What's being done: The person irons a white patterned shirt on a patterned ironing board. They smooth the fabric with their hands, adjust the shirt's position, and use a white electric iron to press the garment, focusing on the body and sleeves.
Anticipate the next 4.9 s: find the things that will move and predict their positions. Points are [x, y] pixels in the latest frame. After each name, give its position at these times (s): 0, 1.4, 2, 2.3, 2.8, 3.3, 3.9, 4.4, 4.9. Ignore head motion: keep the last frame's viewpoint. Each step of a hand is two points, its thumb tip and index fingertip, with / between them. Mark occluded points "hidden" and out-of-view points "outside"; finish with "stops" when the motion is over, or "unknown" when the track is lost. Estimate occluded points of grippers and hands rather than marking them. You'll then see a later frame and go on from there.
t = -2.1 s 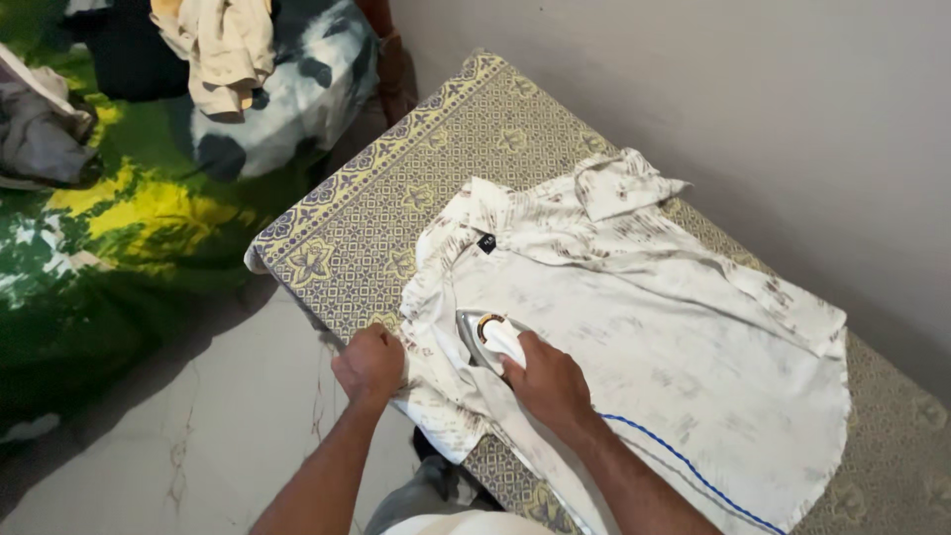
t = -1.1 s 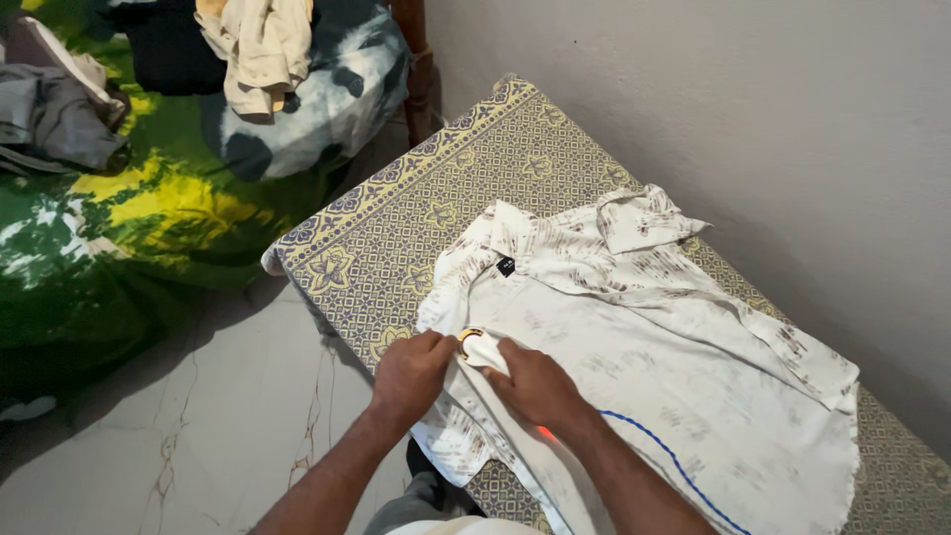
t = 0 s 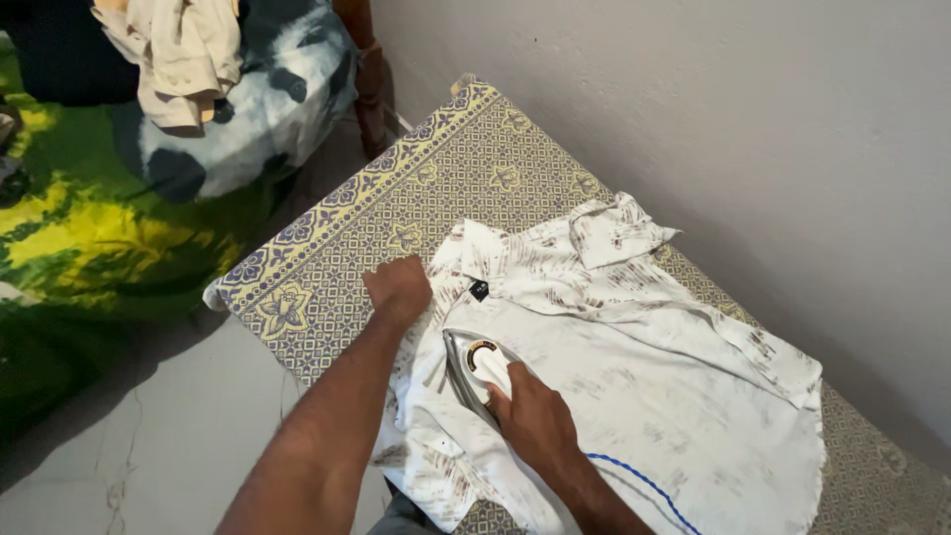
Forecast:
white electric iron: [490, 379] [479, 348] [473, 379] [484, 413] [559, 369] [569, 437] [654, 439] [559, 463] [646, 473]
white patterned shirt: [612, 374] [616, 377] [613, 390] [615, 392] [618, 386] [600, 388] [586, 414] [607, 417] [593, 428]
left hand: [418, 281]/[416, 277] [420, 407]/[446, 383] [426, 394]/[435, 378] [422, 395]/[429, 380] [417, 402]/[428, 389] [463, 469]/[478, 437] [496, 497]/[500, 490] outside outside
right hand: [491, 390]/[512, 385] [482, 345]/[502, 341] [469, 388]/[483, 367] [478, 418]/[493, 401] [561, 365]/[579, 357] [586, 445]/[599, 427] [662, 436]/[672, 422] [568, 469]/[572, 446] [660, 479]/[671, 452]

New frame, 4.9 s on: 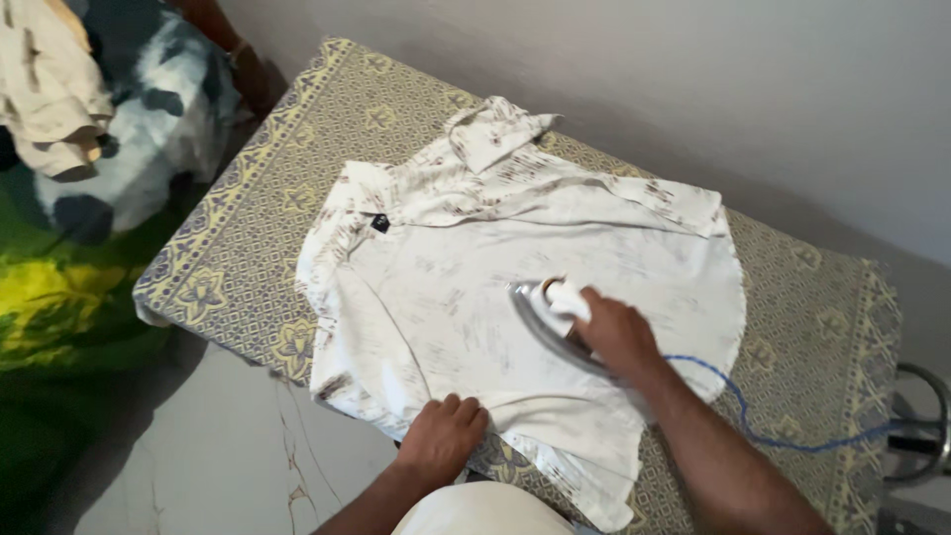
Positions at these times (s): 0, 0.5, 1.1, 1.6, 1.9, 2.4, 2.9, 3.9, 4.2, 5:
white electric iron: [565, 322] [642, 313] [635, 321] [620, 347] [589, 385] [632, 352] [657, 357] [645, 424] [648, 426] [671, 420]
white patterned shirt: [505, 297] [506, 296] [494, 295] [495, 295] [498, 290] [520, 301] [529, 311] [550, 313] [542, 315] [564, 333]
left hand: [462, 441]/[475, 421] [543, 468]/[553, 440] [595, 504]/[598, 496] outside outside outside [662, 517]/[654, 510] outside outside/[665, 534] outside
right hand: [576, 322]/[583, 298] [647, 305]/[663, 294] [646, 316]/[658, 305] [631, 349]/[637, 329] [605, 400]/[604, 376] [650, 355]/[650, 330] [660, 353]/[664, 332] [646, 427]/[641, 398] [653, 422]/[647, 391] [663, 404]/[662, 401]

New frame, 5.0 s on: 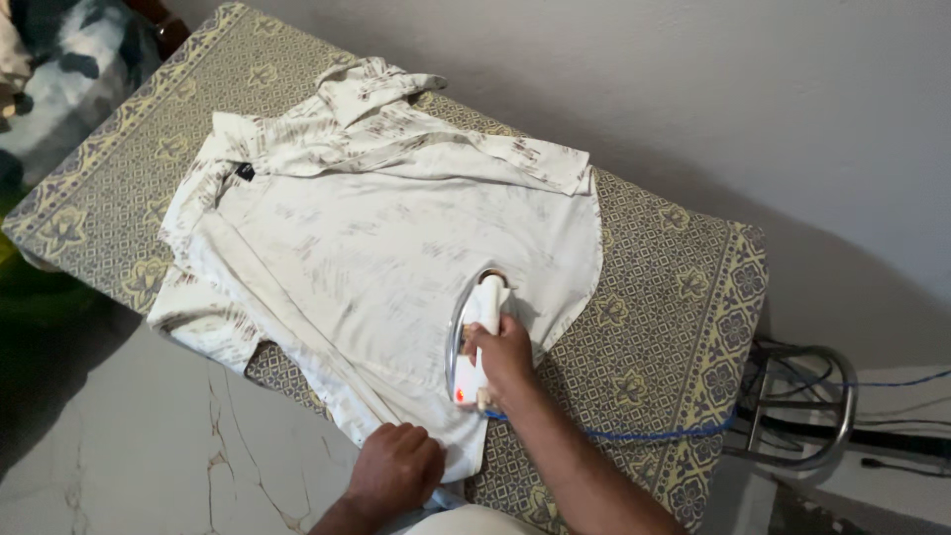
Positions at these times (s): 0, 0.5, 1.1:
white electric iron: [478, 340] [521, 315] [512, 311]
left hand: [440, 458]/[427, 462] [437, 409]/[422, 422] [461, 463]/[476, 424]
right hand: [470, 325]/[473, 324] [520, 297]/[527, 297] [508, 290]/[517, 287]

